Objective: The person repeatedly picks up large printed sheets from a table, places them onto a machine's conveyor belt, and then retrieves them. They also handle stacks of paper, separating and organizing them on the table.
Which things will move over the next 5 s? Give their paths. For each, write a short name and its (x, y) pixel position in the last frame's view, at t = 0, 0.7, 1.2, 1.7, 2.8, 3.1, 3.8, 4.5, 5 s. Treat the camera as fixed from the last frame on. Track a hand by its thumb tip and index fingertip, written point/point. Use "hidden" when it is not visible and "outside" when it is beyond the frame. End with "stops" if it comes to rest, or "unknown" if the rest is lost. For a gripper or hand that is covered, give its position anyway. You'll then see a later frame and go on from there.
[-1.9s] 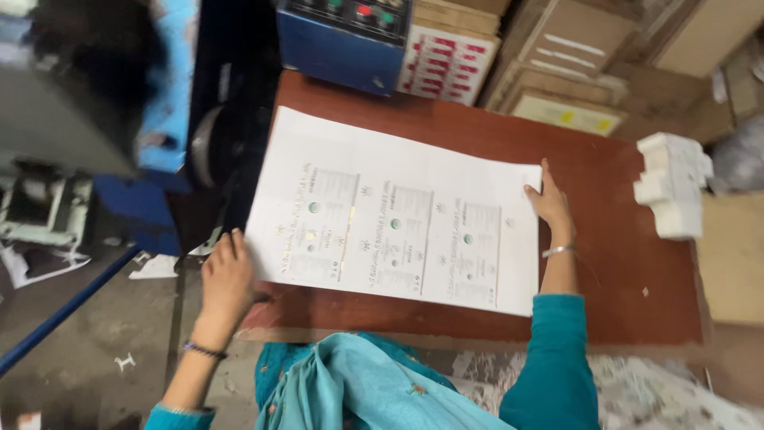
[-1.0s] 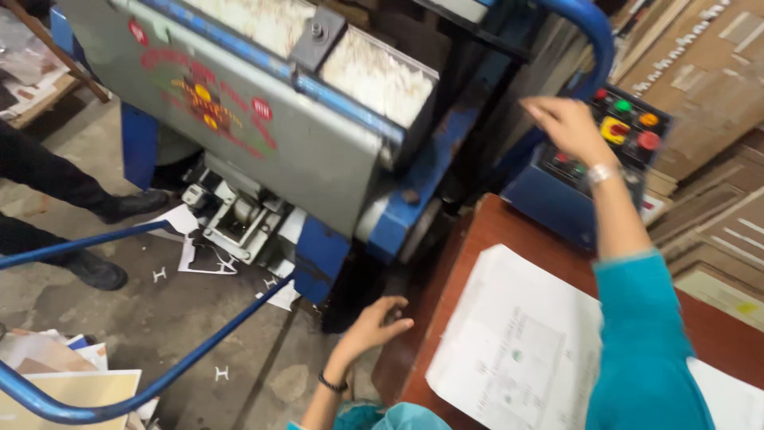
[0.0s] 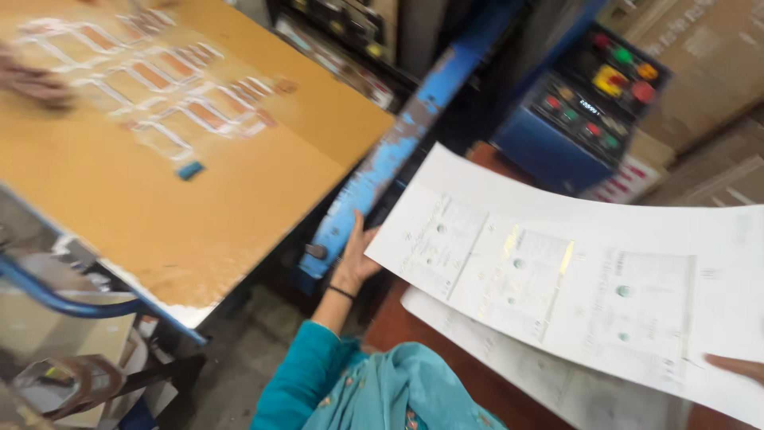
large white printed sheet: (555, 275) (424, 233) (175, 177) (62, 162) stops
left hand: (360, 215)/(398, 223) (281, 207)/(288, 176) (105, 189)/(34, 164) (343, 321)/(351, 298) (350, 296)/(346, 282) (357, 260)/(356, 244) (354, 261)/(352, 249) (350, 275)/(347, 260) (351, 238)/(350, 232)

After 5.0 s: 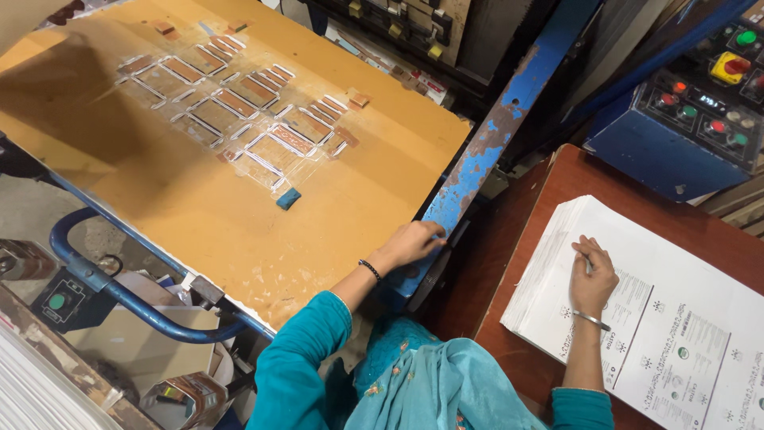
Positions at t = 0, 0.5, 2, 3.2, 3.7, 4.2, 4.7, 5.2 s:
left hand: (443, 242)/(440, 236) (440, 233)/(432, 223) (431, 236)/(439, 232) (438, 243)/(444, 239) (441, 246)/(446, 241) (446, 241)/(443, 230) (418, 211)/(420, 188) (321, 231)/(304, 222)
right hand: (581, 254)/(573, 246) (572, 228)/(568, 223) (312, 124)/(309, 123) (333, 107)/(332, 110) (376, 104)/(377, 103) (464, 181)/(450, 183) (451, 249)/(444, 242) (436, 261)/(443, 241)

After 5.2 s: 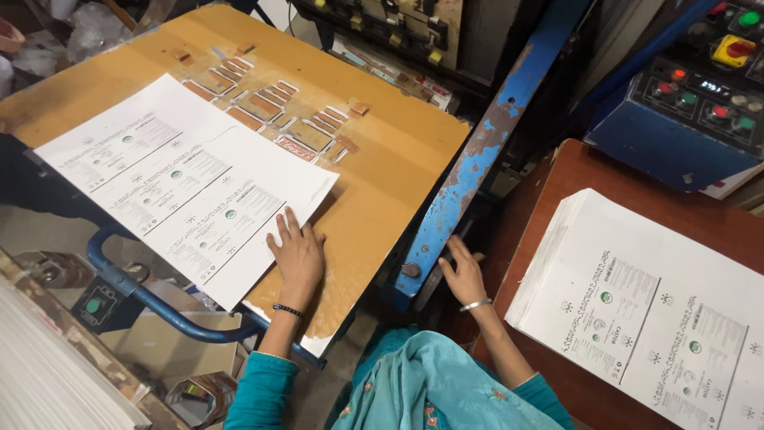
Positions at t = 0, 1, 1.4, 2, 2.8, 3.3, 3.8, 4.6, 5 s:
large white printed sheet: (187, 182) (319, 207) (357, 212) (636, 307) (631, 303) (634, 302) (664, 312) stops
left hand: (324, 236)/(307, 229) (503, 328)/(475, 275) (471, 326)/(484, 320) (490, 252)/(519, 260) (524, 335)/(520, 258) (523, 323)/(543, 277) (536, 314)/(549, 279) (433, 297)/(429, 267) (428, 274)/(424, 252)
right hand: (439, 261)/(445, 241) (415, 278)/(405, 260) (474, 257)/(459, 239) outside outside outside (745, 289)/outside (617, 258)/(637, 241) (629, 263)/(641, 248)

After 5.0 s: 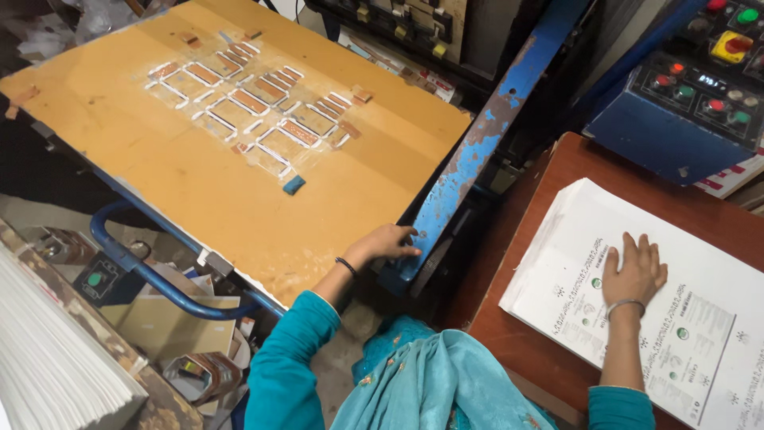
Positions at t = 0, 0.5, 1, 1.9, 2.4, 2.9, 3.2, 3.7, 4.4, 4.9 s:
left hand: (417, 256)/(415, 235) (424, 272)/(422, 253) (431, 247)/(430, 238) (416, 223)/(407, 194) (407, 201)/(402, 185) (353, 164)/(348, 151) (343, 163)/(337, 149) (333, 161)/(327, 151) (365, 169)/(361, 172) (362, 168)/(361, 166)
right hand: (614, 250)/(627, 235) (637, 251)/(661, 248) (635, 251)/(656, 248) (639, 243)/(662, 237) (520, 179)/(536, 171) (326, 129)/(340, 103) (332, 134)/(346, 110) (368, 159)/(370, 139) (296, 127)/(300, 101) (226, 78)/(229, 60)

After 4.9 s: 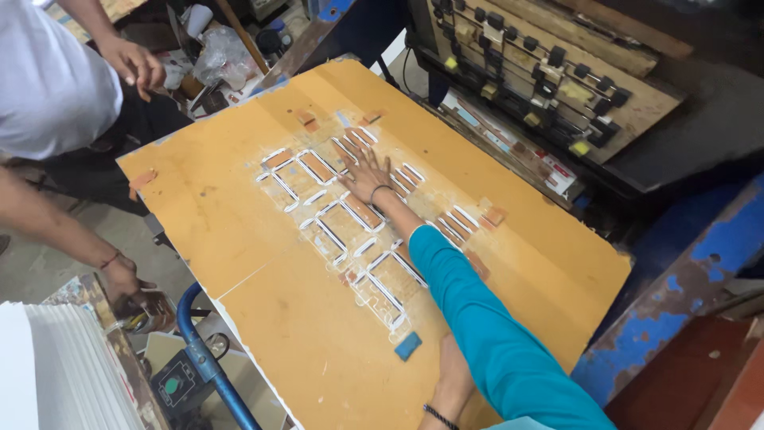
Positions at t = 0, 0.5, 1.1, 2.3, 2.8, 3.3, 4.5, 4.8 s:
right hand: (340, 179)/(345, 156) (324, 168)/(328, 148) (332, 174)/(333, 156) (342, 148)/(342, 148) (343, 145)/(346, 145) (349, 136)/(349, 138) (349, 160)/(341, 150) (331, 175)/(334, 150)

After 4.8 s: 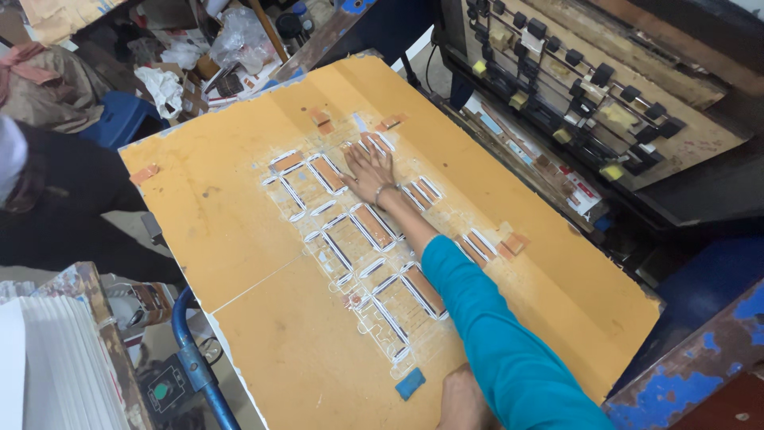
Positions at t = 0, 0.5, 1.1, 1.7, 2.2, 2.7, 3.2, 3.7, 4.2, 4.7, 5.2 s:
left hand: (510, 387)/(503, 372) (509, 381)/(500, 364) (506, 380)/(496, 374) (497, 374)/(491, 367) (505, 369)/(494, 359) (516, 376)/(503, 368) (513, 369)/(500, 360) (516, 375)/(504, 366) (516, 374)/(504, 367) (537, 396)/(522, 389) (546, 428)/(530, 413)
right hand: (342, 177)/(347, 150) (342, 166)/(347, 145) (350, 182)/(357, 156) (356, 196)/(353, 171) (478, 328)/(475, 294) outside/(513, 401) outside outside outside outside outside

